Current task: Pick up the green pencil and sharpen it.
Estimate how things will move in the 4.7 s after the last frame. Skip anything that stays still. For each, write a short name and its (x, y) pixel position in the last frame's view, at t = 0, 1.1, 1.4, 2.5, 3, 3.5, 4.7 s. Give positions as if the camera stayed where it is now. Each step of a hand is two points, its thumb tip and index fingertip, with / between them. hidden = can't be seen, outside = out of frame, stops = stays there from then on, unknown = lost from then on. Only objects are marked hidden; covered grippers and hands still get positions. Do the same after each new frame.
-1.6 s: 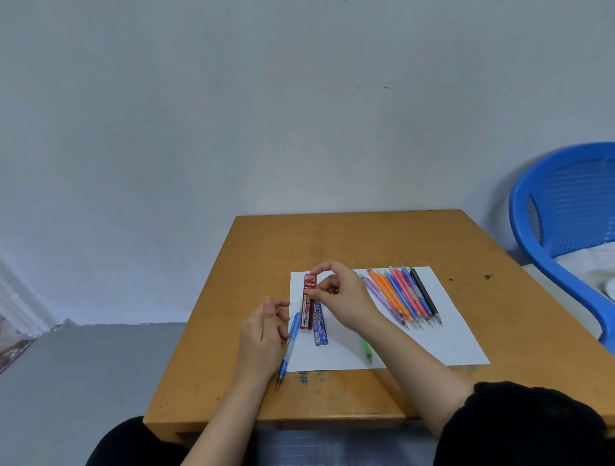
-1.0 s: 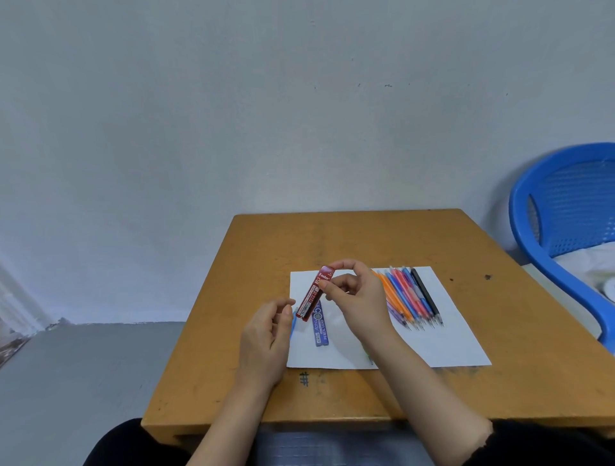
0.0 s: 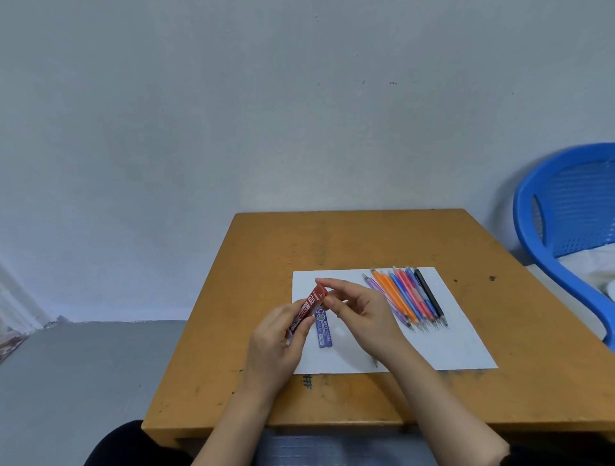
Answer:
red lead refill case: (307, 309) (335, 296) (358, 270) (375, 271) (372, 272) (366, 273) (365, 273)
left hand: (312, 314)/(309, 300) (342, 301)/(341, 295) (357, 284)/(362, 272) (302, 249)/(352, 271) (301, 250)/(351, 274) (301, 250)/(353, 273) (343, 278)/(358, 280)
right hand: (325, 294)/(316, 276) (343, 296)/(343, 274) (360, 272)/(359, 249) (386, 267)/(377, 247) (383, 271)/(374, 256) (382, 270)/(370, 264) (380, 273)/(366, 266)

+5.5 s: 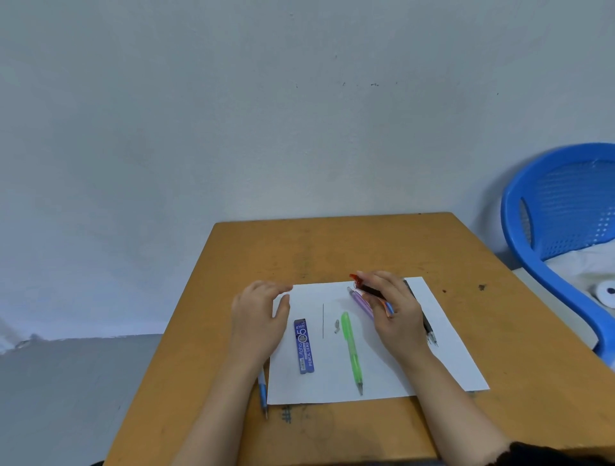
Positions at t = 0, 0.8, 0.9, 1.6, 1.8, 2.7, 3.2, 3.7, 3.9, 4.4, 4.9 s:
red lead refill case: (372, 289) (377, 288) (377, 285) (295, 346) (286, 350) (279, 373) (279, 367) stops
thin pencil lead: (324, 321) (324, 321) (324, 321) (324, 321) (324, 321) (324, 321) (324, 321) (319, 319) (319, 320) (319, 322) (313, 309)
left hand: (284, 291)/(290, 282) (288, 332)/(278, 306) (285, 333)/(280, 307) (257, 337)/(281, 311) (255, 335)/(279, 309) (262, 328)/(278, 306) (263, 323)/(272, 304) (260, 322)/(269, 305) stops
right hand: (371, 290)/(361, 269) (375, 288)/(369, 269) (374, 286)/(369, 266) (290, 329)/(284, 306) (282, 331)/(274, 307) (274, 343)/(276, 336) (315, 316)/(323, 287) (315, 334)/(320, 297) (314, 332)/(319, 299) (317, 333)/(318, 302) (314, 300)/(316, 296)

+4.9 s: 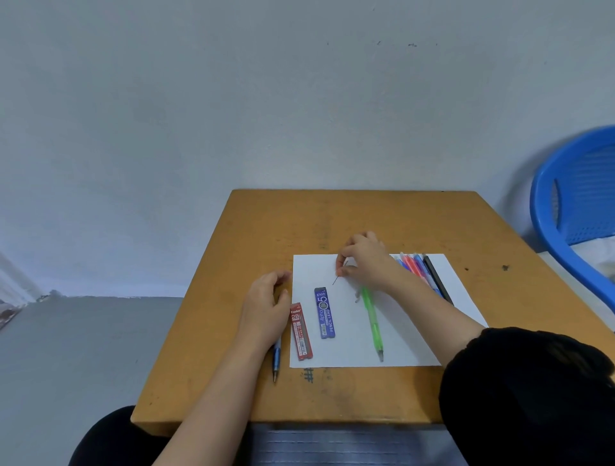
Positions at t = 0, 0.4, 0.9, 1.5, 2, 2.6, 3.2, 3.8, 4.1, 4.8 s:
green mechanical pencil: (373, 322) (373, 322) (373, 322) (373, 322) (373, 322) (380, 313) (355, 301) (321, 301) stops
thin pencil lead: (337, 278) (339, 278) (338, 275) (340, 284) (366, 283) (407, 282) (403, 284) (389, 284) (377, 295) (377, 296)
left hand: (283, 287)/(288, 272) (284, 288)/(289, 271) (282, 288)/(289, 271) (283, 288)/(289, 272) (335, 283)/(340, 278) (384, 307)/(361, 310) (351, 306)/(348, 295) (310, 300)/(311, 294) stops
right hand: (335, 270)/(336, 267) (344, 271)/(340, 273) (358, 264)/(342, 270) (349, 268)/(330, 270) (376, 276)/(365, 267) (410, 282)/(404, 277) (408, 284)/(403, 279) (408, 288)/(392, 277) (392, 290)/(379, 283) (392, 290)/(380, 284)

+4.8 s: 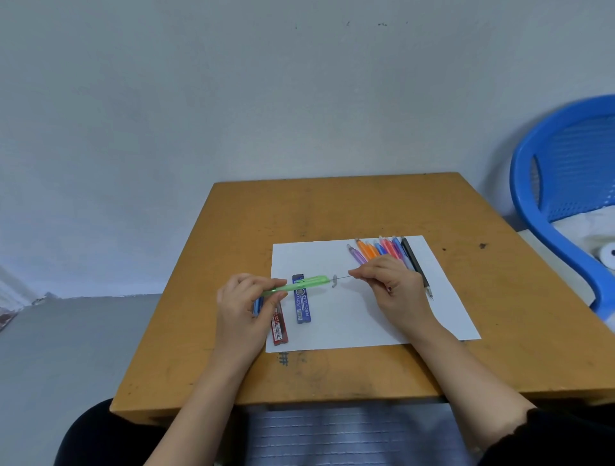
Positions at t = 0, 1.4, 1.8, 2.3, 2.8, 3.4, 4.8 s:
green mechanical pencil: (293, 285) (293, 284) (294, 284) (266, 267) (261, 259) (278, 263) (295, 277)
left hand: (283, 288)/(284, 280) (282, 289)/(284, 277) (282, 291)/(284, 279) (254, 279)/(260, 270) (252, 279)/(261, 263) (260, 282)/(270, 265) (269, 286)/(281, 268)
right hand: (366, 273)/(354, 267) (360, 270)/(354, 258) (347, 284)/(329, 271) (342, 283)/(334, 281) (340, 282)/(338, 282) (346, 262)/(343, 267) (343, 261)/(340, 264)

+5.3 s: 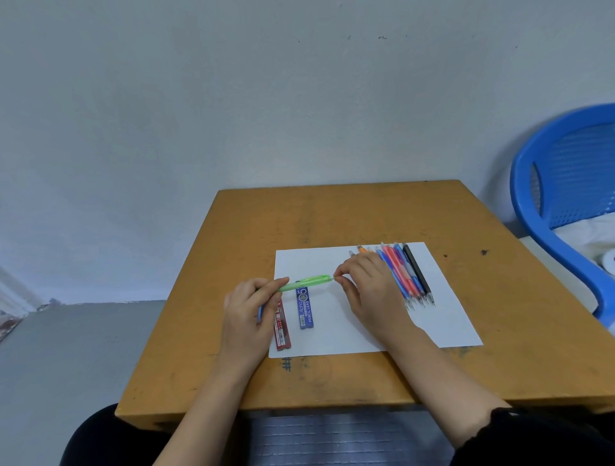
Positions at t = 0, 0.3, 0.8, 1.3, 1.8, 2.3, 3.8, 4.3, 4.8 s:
small clear pencil cap: (349, 276) (349, 276) (349, 276) (349, 276) hidden hidden hidden hidden (333, 272)
right hand: (339, 271)/(339, 273) (340, 272)/(339, 276) (341, 273)/(338, 269) (372, 261)/(360, 251) (361, 272)/(356, 275) (367, 276)/(360, 276) (371, 294)/(365, 279) (362, 289)/(348, 275) (346, 271)/(334, 262)

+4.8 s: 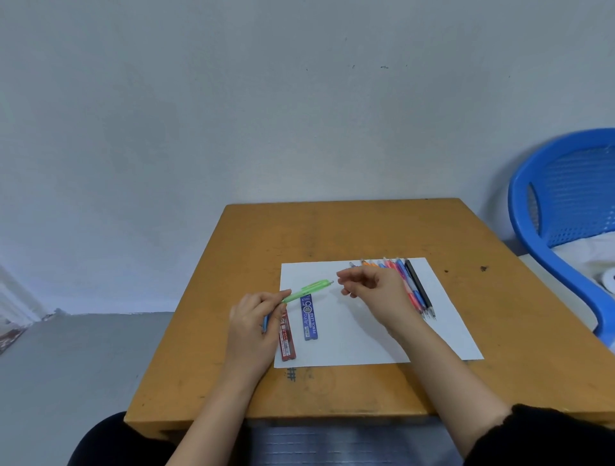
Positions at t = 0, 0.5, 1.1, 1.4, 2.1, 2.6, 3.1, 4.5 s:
green mechanical pencil: (299, 294) (304, 296) (306, 301) (307, 302) (328, 292) (372, 291) (372, 293) (374, 296)
small clear pencil cap: (340, 282) (342, 288) (343, 293) (344, 293) hidden hidden hidden hidden
left hand: (282, 304)/(289, 289) (285, 304)/(294, 291) (288, 307)/(298, 294) (288, 308)/(299, 295) (308, 302)/(315, 284) (311, 295)/(339, 303) (302, 291)/(359, 324) (295, 292)/(360, 327)
right hand: (350, 284)/(338, 275) (351, 283)/(341, 276) (351, 284)/(341, 276) (350, 286)/(341, 277) (348, 286)/(339, 275) (399, 253)/(387, 269) (402, 258)/(395, 280) (401, 259)/(396, 280)

